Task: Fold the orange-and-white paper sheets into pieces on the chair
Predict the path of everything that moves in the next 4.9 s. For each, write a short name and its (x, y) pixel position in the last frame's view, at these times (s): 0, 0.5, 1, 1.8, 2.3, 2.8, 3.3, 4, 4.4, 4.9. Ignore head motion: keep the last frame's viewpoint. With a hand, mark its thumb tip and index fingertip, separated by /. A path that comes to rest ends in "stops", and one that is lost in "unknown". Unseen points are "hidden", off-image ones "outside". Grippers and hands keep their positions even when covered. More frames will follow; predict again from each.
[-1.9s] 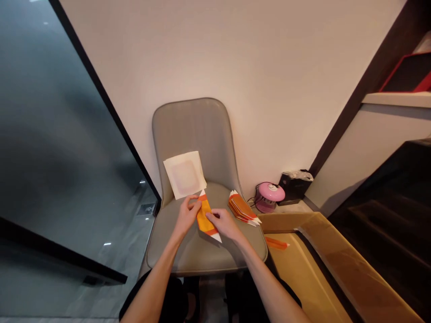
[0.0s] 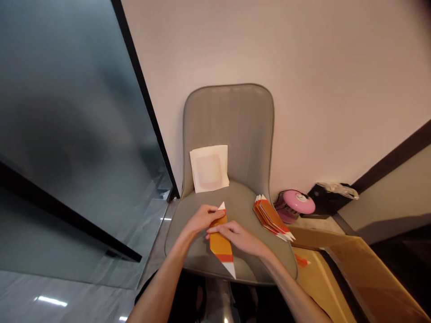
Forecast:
folded orange paper piece with white tips: (221, 240) (216, 228) (208, 217) (227, 220) (271, 208) (272, 211) (270, 210) (265, 208) (261, 206) (259, 205)
left hand: (228, 212)/(220, 223) (219, 206)/(215, 216) (207, 198)/(206, 205) (222, 197)/(220, 202) (227, 212)/(229, 211) (227, 212)/(229, 212) (229, 215)/(231, 215) (231, 218)/(232, 220) (230, 220)/(232, 221) (232, 221)/(234, 223)
right hand: (216, 225)/(205, 234) (219, 237)/(204, 248) (226, 252)/(206, 269) (234, 220)/(233, 224) (280, 212)/(278, 215) (279, 214)/(276, 210) (259, 206)/(264, 205) (260, 211)/(265, 207) (256, 211)/(263, 209) (256, 212)/(260, 205)

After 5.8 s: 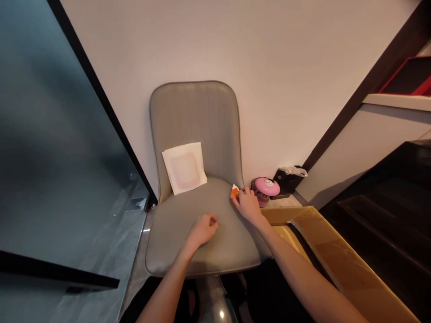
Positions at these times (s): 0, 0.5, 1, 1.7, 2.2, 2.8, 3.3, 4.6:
left hand: (217, 224)/(219, 224) (219, 227)/(220, 225) (220, 228)/(221, 226) (225, 234)/(223, 229) (226, 237)/(224, 232) (226, 237)/(225, 234) (223, 229)/(224, 230) (225, 230)/(222, 228)
right hand: (233, 197)/(238, 197) (235, 199)/(230, 193) (231, 204)/(234, 191) (229, 205)/(233, 192) (229, 205)/(233, 192) (229, 205)/(232, 192) (228, 205)/(231, 193) (171, 167)/(166, 154)

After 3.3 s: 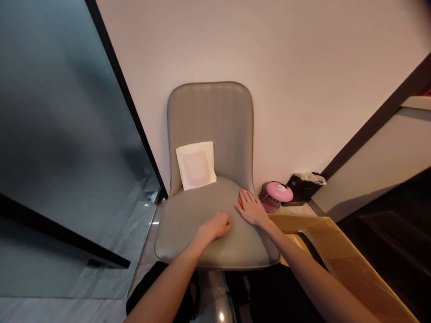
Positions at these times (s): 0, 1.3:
right hand: (236, 205)/(240, 193) (183, 163)/(180, 151)

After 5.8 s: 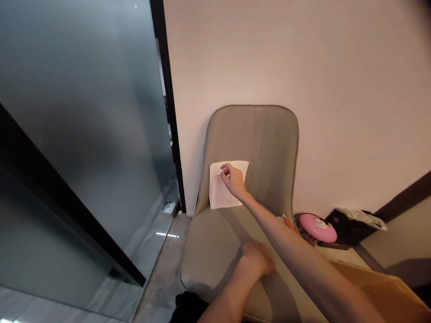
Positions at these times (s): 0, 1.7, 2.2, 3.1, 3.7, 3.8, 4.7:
orange-and-white paper sheet: (226, 186) (251, 214) (252, 221) (249, 226) (246, 226) (247, 227) (254, 222)
stack of white-backed paper sheets: hidden (233, 178) (232, 178) (232, 178) (239, 179) (240, 179) (335, 189)
left hand: (273, 263)/(271, 256) (227, 209)/(234, 202) (215, 188)/(215, 194) (211, 185)/(209, 184) (213, 186)/(212, 184) (212, 185)/(211, 184) (251, 226)/(251, 225)
right hand: (223, 173)/(220, 168) (276, 216)/(271, 210) (266, 218)/(260, 212) (259, 224)/(252, 216) (257, 225)/(250, 217) (257, 224)/(251, 217) (267, 217)/(263, 206)

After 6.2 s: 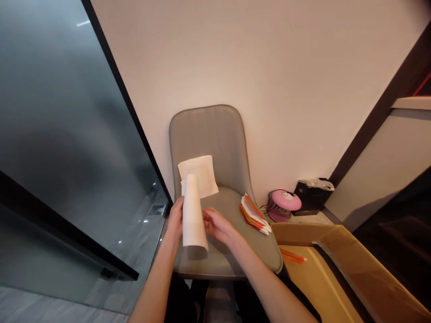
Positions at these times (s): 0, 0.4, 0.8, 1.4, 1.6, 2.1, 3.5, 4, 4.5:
orange-and-white paper sheet: (193, 215) (207, 210) (213, 204) (208, 204) (209, 204) (206, 208) (210, 228) stops
right hand: (201, 208)/(204, 211) (225, 199)/(222, 193) (231, 195)/(230, 189) (228, 199)/(226, 198) (228, 201)/(225, 195) (224, 201)/(222, 201) (223, 221)/(231, 224) unknown

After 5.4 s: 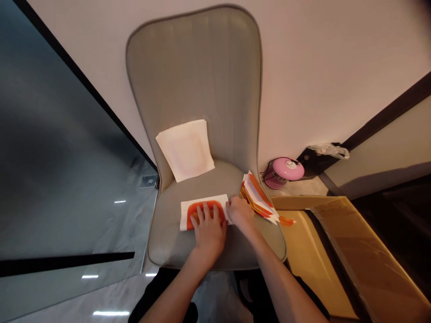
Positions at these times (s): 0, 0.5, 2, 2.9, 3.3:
left hand: (223, 220)/(215, 205) (225, 222)/(215, 206) (213, 220)/(198, 203) stops

